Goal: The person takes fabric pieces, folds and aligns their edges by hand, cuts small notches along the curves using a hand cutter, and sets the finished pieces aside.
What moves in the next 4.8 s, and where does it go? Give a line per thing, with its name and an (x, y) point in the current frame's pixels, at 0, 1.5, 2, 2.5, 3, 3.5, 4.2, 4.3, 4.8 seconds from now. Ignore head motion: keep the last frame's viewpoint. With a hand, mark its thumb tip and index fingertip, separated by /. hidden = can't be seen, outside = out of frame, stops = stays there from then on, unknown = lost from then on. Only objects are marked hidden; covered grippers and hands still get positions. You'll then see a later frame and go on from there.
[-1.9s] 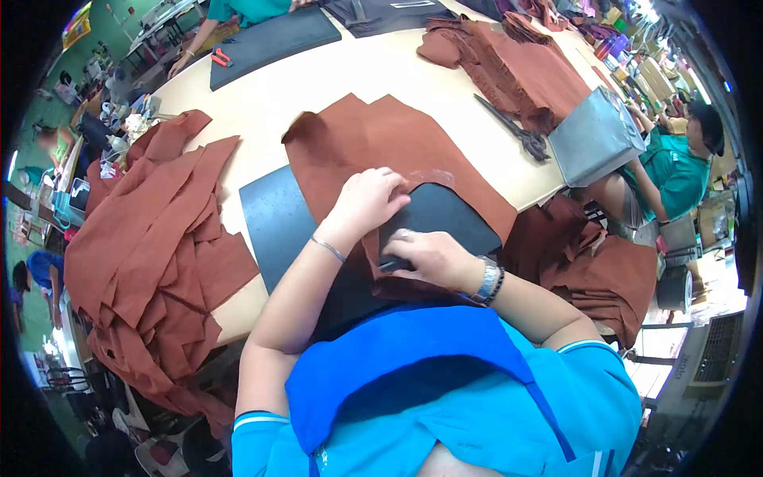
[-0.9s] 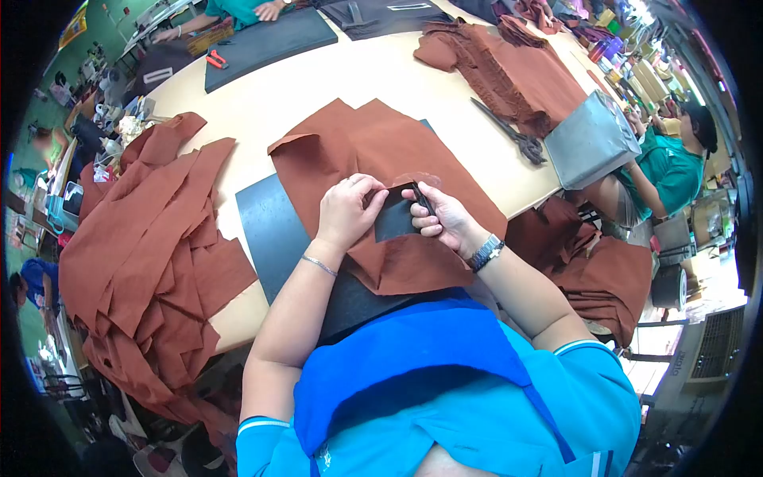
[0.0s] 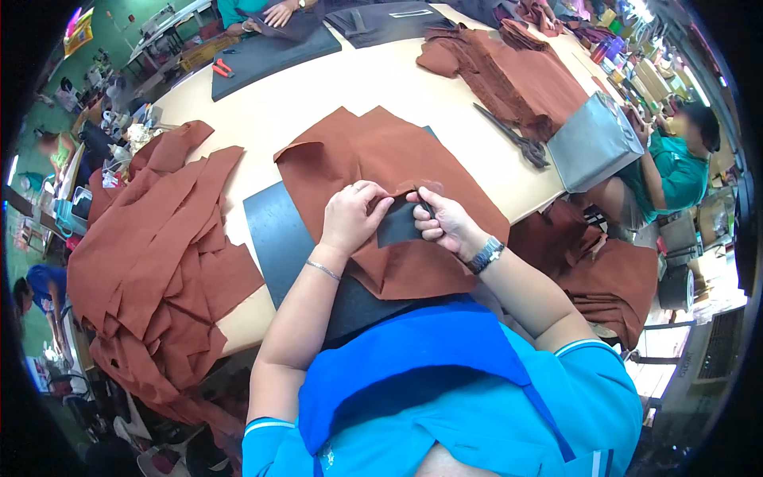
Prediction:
rust-brown fabric piece with curved cutout: (376, 155) (324, 254) (331, 232) (326, 240) (337, 240) (344, 244) (347, 251) (347, 248) (412, 225)
small black thread snips: (424, 205) (479, 147) (486, 149) (494, 150) stops
left hand: (383, 200)/(382, 195) (302, 231)/(264, 200) (417, 207)/(407, 199) (405, 203)/(406, 198) (387, 202)/(400, 201) (359, 195)/(368, 193) (353, 190)/(359, 180) (335, 196)/(333, 180) (387, 275)/(374, 219)
right hand: (424, 186)/(410, 199) (500, 165)/(489, 161) (508, 127)/(497, 122) (435, 188)/(427, 186) (439, 202)/(423, 193) (424, 213)/(408, 197) (444, 206)/(443, 190) (446, 223)/(463, 200) (404, 152)/(399, 132)

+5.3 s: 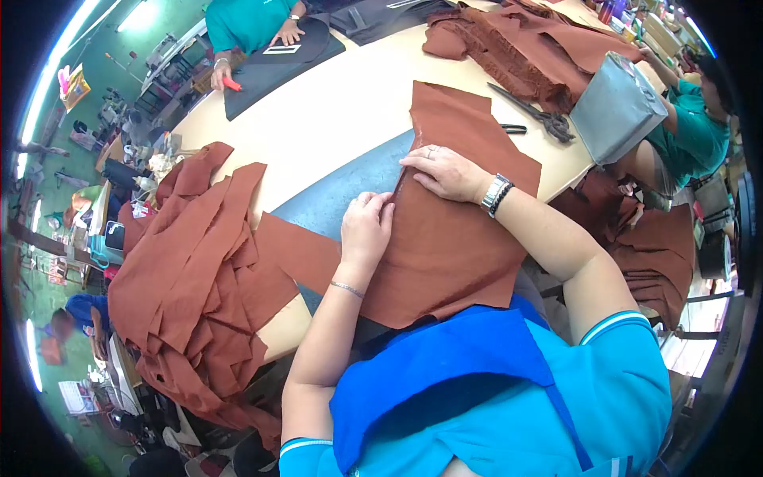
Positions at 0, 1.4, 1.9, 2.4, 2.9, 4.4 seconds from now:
rust-brown fabric piece with curved cutout: (447, 227) (450, 211) (447, 213) (448, 212) (448, 215) (211, 425)
left hand: (391, 204)/(387, 196) (368, 247)/(370, 238) (351, 255)/(356, 250) (337, 259)/(345, 253) (331, 259)/(336, 256) outside
right hand: (418, 178)/(403, 163) (398, 272)/(379, 228) (392, 282)/(374, 236) (391, 287)/(369, 241) (382, 293)/(361, 246) (354, 245)/(332, 237)

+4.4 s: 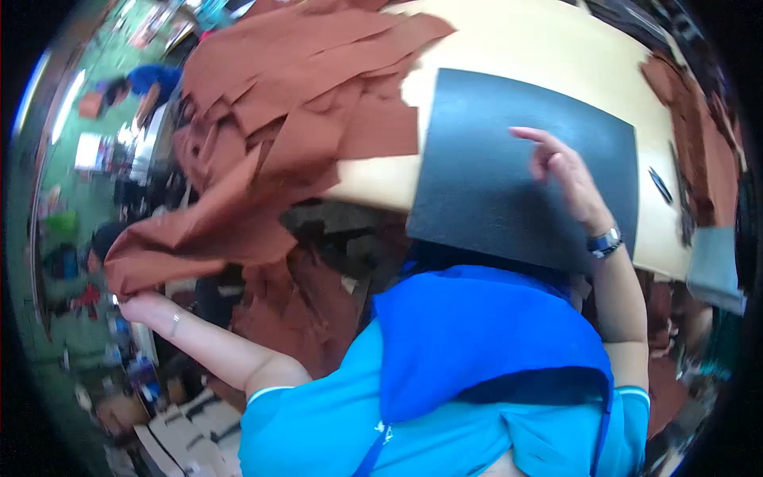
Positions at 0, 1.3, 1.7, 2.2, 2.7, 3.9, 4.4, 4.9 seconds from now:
rust-brown fabric piece with curved cutout: (215, 227) (325, 302) (325, 302) hidden hidden hidden hidden hidden
rust-brown fabric piece with curved cutout: (280, 54) (280, 54) (287, 54) (427, 71) (572, 127) (553, 84) (532, 96) (516, 119)
small black thread snips: (659, 185) (659, 185) (659, 185) (659, 185) (659, 185) (659, 185) (659, 185) (676, 211)
left hand: (107, 285)/(105, 268) (299, 48)/(289, 32) (306, 46)/(298, 41) (564, 146)/(561, 142) (494, 147)/(507, 131) (531, 83)/(507, 33) (500, 130)/(491, 115) (495, 177)/(492, 127)
right hand: (554, 155)/(514, 131) (567, 150)/(551, 144) (566, 150)/(550, 146) (548, 124)/(559, 98) (610, 212)/(615, 205) (664, 154)/(664, 146) (665, 215)/(671, 211) (676, 212)/(674, 212)

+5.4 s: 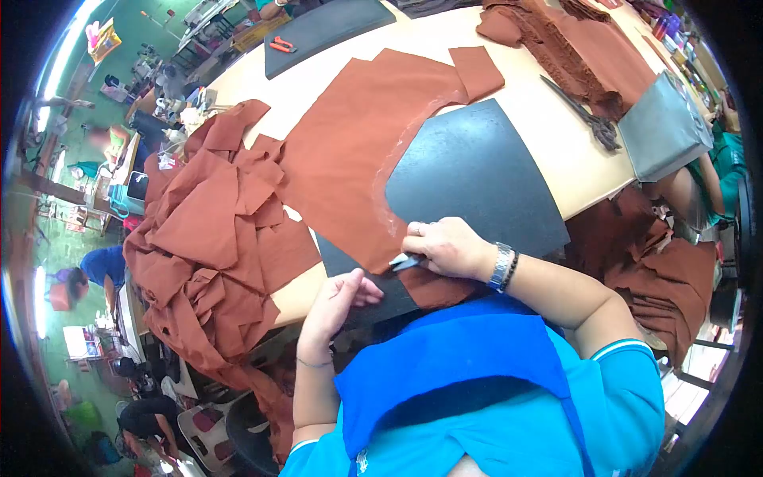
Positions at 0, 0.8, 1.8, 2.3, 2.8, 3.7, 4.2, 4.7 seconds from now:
rust-brown fabric piece with curved cutout: (352, 155) (347, 160) (359, 159) (359, 158) (369, 189) (349, 180) stops
small black thread snips: (407, 261) (432, 213) (418, 209) (418, 209) (390, 257) (444, 173) stops
left hand: (349, 267)/(375, 290) (360, 236)/(364, 221) (360, 237)/(362, 219) (360, 236)/(363, 221) (352, 180)/(361, 173) (406, 175)/(402, 173) stops
right hand: (412, 265)/(411, 249) (416, 194)/(412, 212) (407, 192)/(408, 216) (406, 197)/(410, 220) (385, 272)/(385, 244) (440, 154)/(427, 170) stops

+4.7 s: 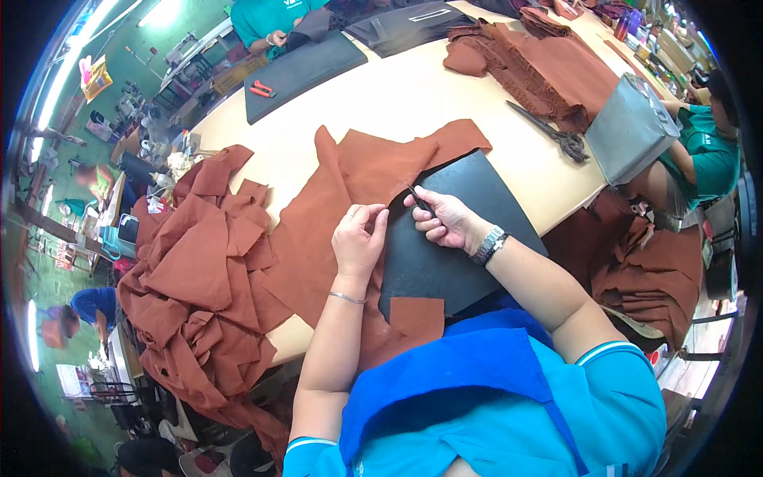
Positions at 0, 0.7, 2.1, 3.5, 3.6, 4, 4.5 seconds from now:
rust-brown fabric piece with curved cutout: (334, 221) (354, 204) (365, 248) (366, 257) (365, 258) (364, 258) (435, 248)
small black thread snips: (422, 203) (537, 148) stops
left hand: (385, 211)/(380, 208) (344, 178)/(291, 178) (407, 224)/(414, 223) (376, 212)/(388, 210) (378, 213)/(388, 211) (350, 205)/(351, 189) (417, 286)/(411, 225)
right hand: (418, 186)/(408, 202) (432, 232)/(440, 197) (457, 227)/(450, 223) (428, 238)/(409, 216) (426, 236)/(406, 213) (451, 266)/(456, 255) (454, 174)/(451, 157)

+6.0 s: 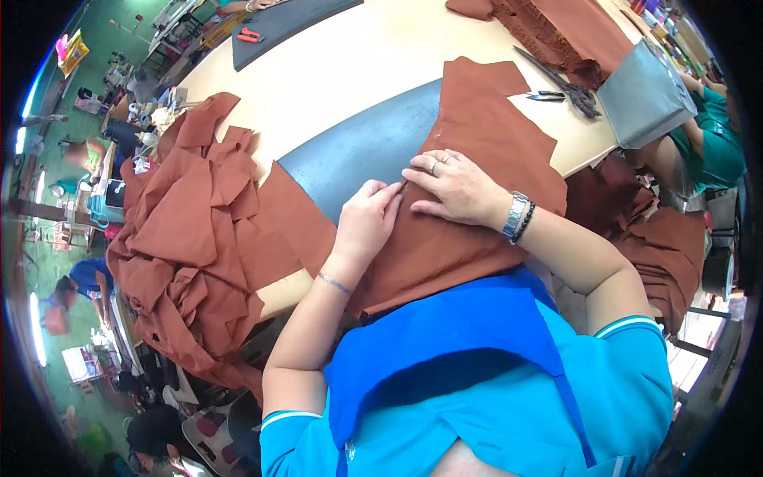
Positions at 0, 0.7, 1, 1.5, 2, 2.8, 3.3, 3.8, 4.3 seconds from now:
rust-brown fabric piece with curved cutout: (459, 203) (462, 200) (458, 197) (455, 200) (449, 201) (408, 237) (235, 344) outside (328, 420)
left hand: (398, 197)/(397, 186) (368, 234)/(373, 223) (354, 239)/(358, 230) (337, 245)/(346, 239) (324, 245)/(329, 242) (344, 273)/(296, 252) (149, 378)/(150, 364) unknown
right hand: (416, 208)/(409, 172) (402, 250)/(388, 201) (397, 259)/(379, 213) (388, 269)/(366, 225) (383, 273)/(355, 232) (388, 269)/(368, 204) (394, 168)/(378, 130) (403, 166)/(388, 137) (404, 171)/(386, 144)

